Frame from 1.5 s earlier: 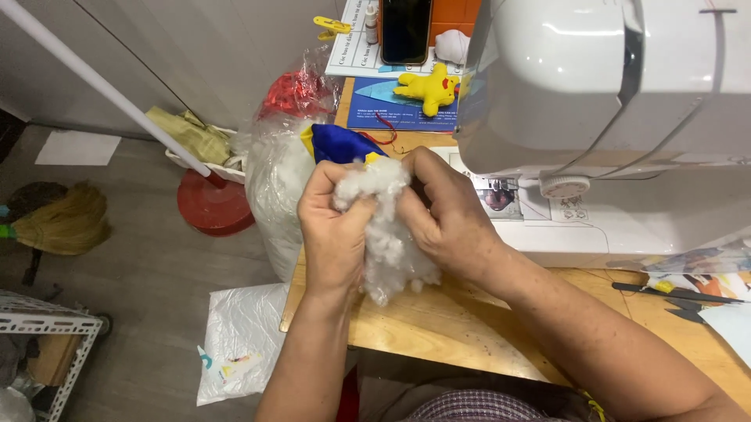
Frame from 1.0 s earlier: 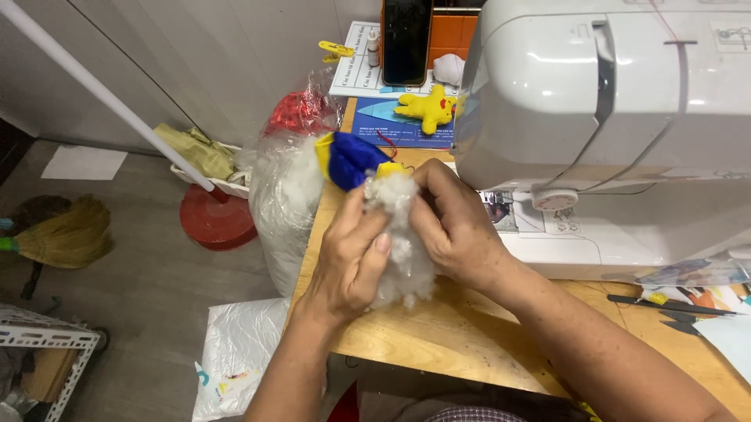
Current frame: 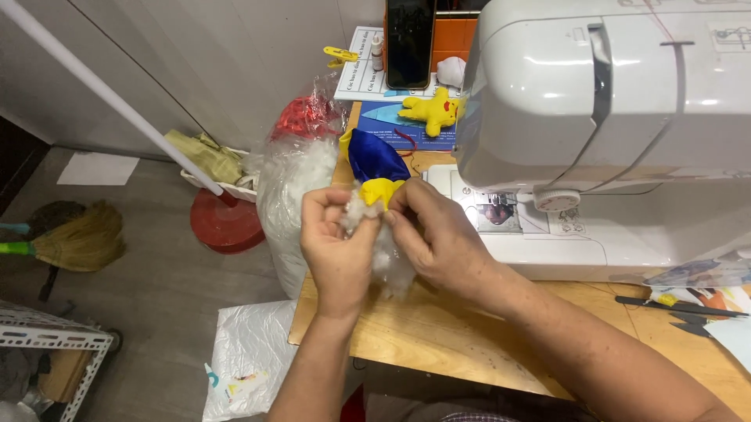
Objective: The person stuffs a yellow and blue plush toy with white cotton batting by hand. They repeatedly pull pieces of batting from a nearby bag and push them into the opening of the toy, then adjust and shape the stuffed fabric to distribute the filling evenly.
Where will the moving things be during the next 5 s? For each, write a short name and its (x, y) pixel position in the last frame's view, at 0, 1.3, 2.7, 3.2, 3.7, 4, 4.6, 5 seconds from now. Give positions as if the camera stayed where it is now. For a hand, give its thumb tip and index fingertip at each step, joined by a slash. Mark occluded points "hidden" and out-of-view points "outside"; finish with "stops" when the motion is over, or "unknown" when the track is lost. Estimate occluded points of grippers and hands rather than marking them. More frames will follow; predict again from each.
wad of white cotton batting: (385, 244) (391, 240) (391, 257) (386, 262) (378, 267) (384, 272) (381, 258) (397, 258)
left hand: (382, 209)/(353, 200) (385, 205)/(380, 194) (390, 200)/(378, 193) (378, 215)/(369, 200) (370, 218)/(373, 182) (389, 219)/(374, 190) (366, 282)/(357, 200) (390, 229)/(375, 214)
right hand: (391, 212)/(394, 218) (403, 202)/(405, 207) (402, 206)/(399, 207) (398, 214)/(399, 213) (395, 213)/(395, 217) (397, 209)/(397, 215) (406, 201)/(407, 203) (407, 200)/(408, 203)

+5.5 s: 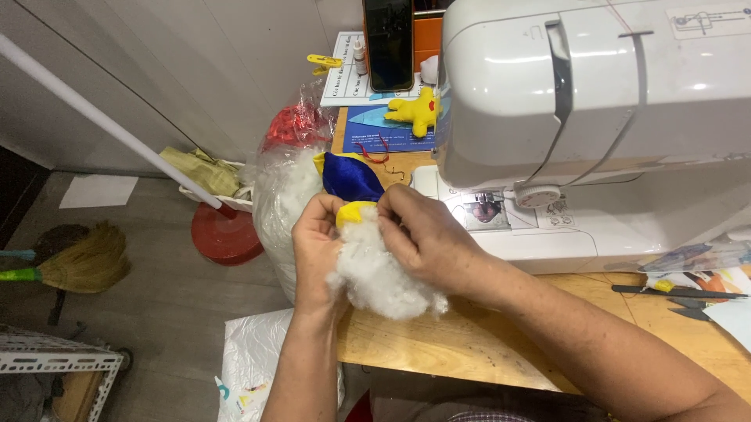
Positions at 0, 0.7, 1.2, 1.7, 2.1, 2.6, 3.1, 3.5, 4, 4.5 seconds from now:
blue and yellow plush fish: (351, 182) (353, 167) (357, 174) (360, 166) (354, 171) (349, 177) (355, 177) (334, 182) (349, 176) (346, 178)
wad of white cotton batting: (378, 270) (376, 258) (368, 257) (370, 261) (373, 265) (374, 270) (371, 269) (362, 265) (360, 277) (362, 265)
left hand: (379, 222)/(351, 220) (370, 283)/(351, 189) (367, 215)/(358, 204) (356, 263)/(340, 190) (369, 223)/(352, 186) (358, 236)/(325, 196) (370, 229)/(343, 208) (363, 223)/(345, 204) (367, 233)/(350, 195) (357, 233)/(334, 194)
right hand: (383, 219)/(383, 222) (389, 207)/(389, 212) (382, 220)/(381, 221) (383, 223)/(377, 218) (377, 222)/(376, 222) (379, 219)/(380, 220) (395, 243)/(374, 231) (373, 252)/(371, 249) (376, 237)/(372, 232) (366, 241)/(369, 241)

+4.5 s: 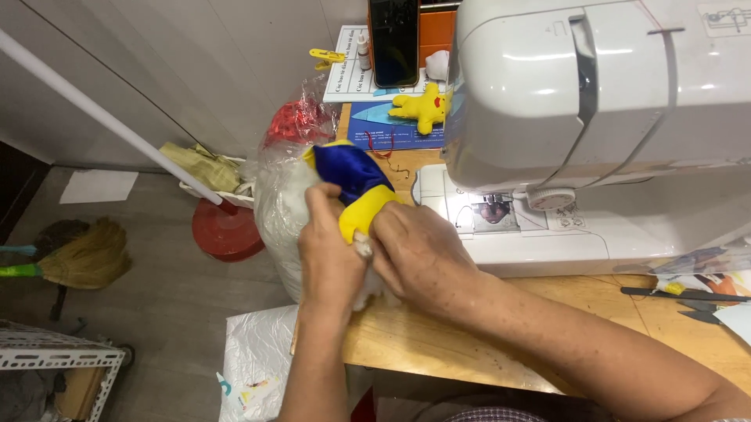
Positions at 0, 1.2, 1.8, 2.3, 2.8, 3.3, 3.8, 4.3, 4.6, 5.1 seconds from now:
blue and yellow plush fish: (352, 177) (349, 183) (343, 182) (347, 185) (343, 191) (369, 171) (346, 189) (335, 188) (315, 189) (369, 180)
wad of white cotton batting: (368, 266) (362, 274) (368, 290) (370, 274) (364, 280) (380, 271) (370, 272) (377, 254) (398, 241) (376, 265)
left hand: (363, 234)/(339, 193) (366, 253)/(359, 208) (360, 232)/(338, 203) (364, 256)/(345, 213) (359, 224)/(348, 225) (368, 255)/(372, 220) (374, 222)/(330, 202) (374, 235)/(354, 224) (381, 239)/(388, 223) (374, 228)/(346, 203)
right hand: (373, 242)/(376, 242) (382, 245)/(373, 239) (364, 254)/(368, 254) (384, 234)/(377, 231) (376, 249)/(370, 246) (389, 235)/(384, 217) (381, 238)/(365, 240) (398, 219)/(397, 233) (402, 228)/(401, 226) (385, 240)/(371, 240)

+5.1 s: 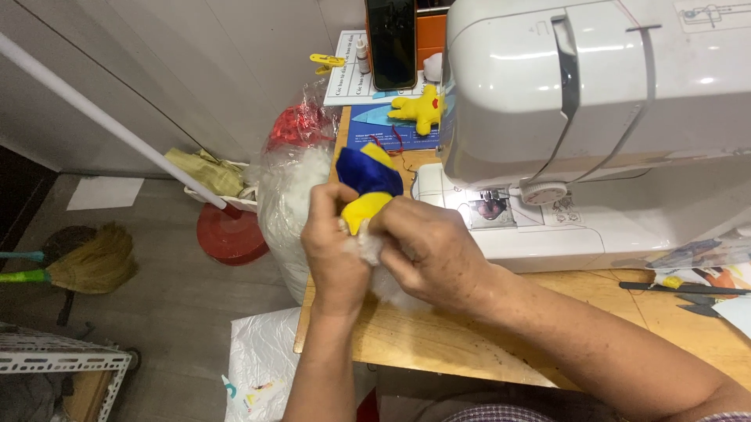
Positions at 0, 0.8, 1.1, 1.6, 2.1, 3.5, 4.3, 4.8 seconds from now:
blue and yellow plush fish: (368, 178) (375, 174) (342, 192) (352, 187) (384, 173) (364, 179) (389, 166) (385, 176)
wad of white cotton batting: (377, 260) (389, 267) (380, 276) (374, 267) (374, 267) (394, 286) (387, 273) (380, 271)
left hand: (374, 225)/(347, 201) (378, 232)/(360, 233) (380, 227)/(349, 209) (362, 240)/(356, 203) (362, 224)/(359, 203) (381, 243)/(364, 228) (360, 242)/(346, 206) (374, 233)/(351, 213)
right hand: (385, 236)/(371, 235) (391, 234)/(378, 224) (383, 238)/(371, 242) (378, 228)/(365, 231) (380, 239)/(379, 236) (386, 228)/(384, 217) (383, 217)/(366, 195) (385, 224)/(378, 222)

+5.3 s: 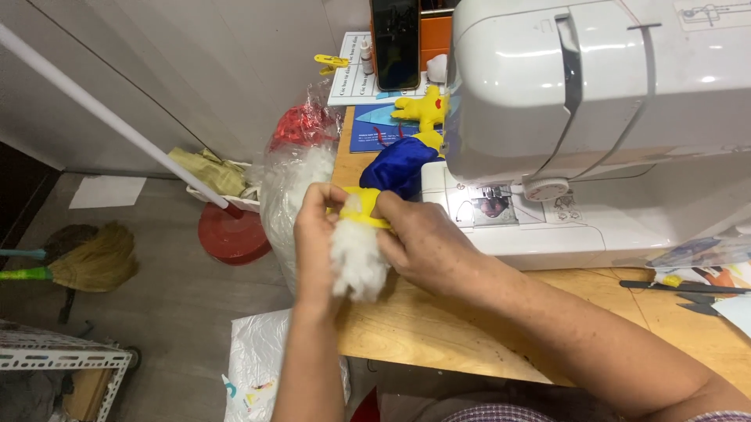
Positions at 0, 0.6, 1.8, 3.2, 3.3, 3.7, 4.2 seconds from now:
blue and yellow plush fish: (393, 171) (387, 173) (383, 186) (379, 208) (382, 209) (378, 218) (332, 233)
wad of white cotton batting: (358, 256) (352, 246) (331, 232) (343, 279) (346, 264) (342, 288) hidden
left hand: (367, 211)/(345, 198) (359, 225)/(341, 216) (354, 227)/(321, 213) (352, 237)/(322, 231) (349, 234)/(320, 236) (356, 281)/(329, 246) (310, 270)/(270, 253)
right hand: (379, 231)/(381, 229) (379, 229)/(375, 223) (365, 257)/(358, 250) (367, 279)/(335, 270) (362, 268)/(349, 261) (359, 290)/(370, 283) (326, 293)/(334, 289)

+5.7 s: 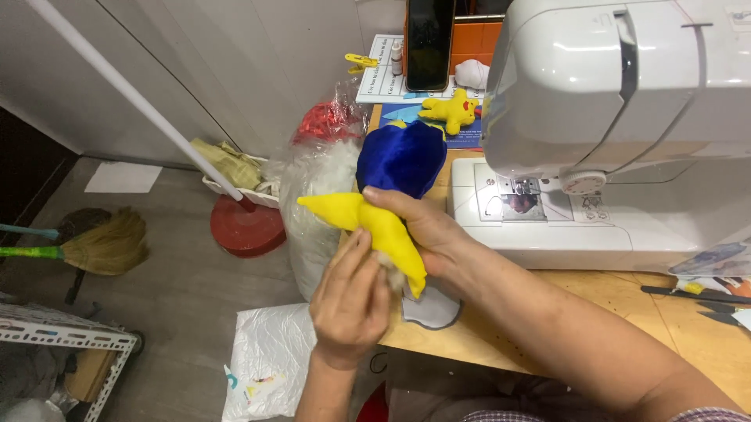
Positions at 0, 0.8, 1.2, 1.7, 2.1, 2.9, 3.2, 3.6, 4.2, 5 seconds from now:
blue and yellow plush fish: (395, 173) (383, 192) (376, 185) (344, 190) (346, 196) (337, 188) (361, 194) (345, 204) (356, 197) (350, 207)
left hand: (383, 268)/(373, 255) (349, 255)/(360, 207) (355, 234)/(360, 224) (345, 234)/(347, 220) (363, 229)/(365, 218) (347, 217)/(330, 195) (364, 230)/(340, 202) (341, 235)/(357, 216) (375, 219)/(359, 195) (372, 245)/(356, 246)
right hand: (363, 198)/(355, 207) (366, 179)/(348, 209) (355, 197)/(347, 207) (359, 234)/(380, 210) (375, 229)/(371, 213) (376, 244)/(345, 190) (376, 223)/(366, 194) (385, 223)/(372, 183) (380, 214)/(392, 178) (388, 235)/(340, 175)

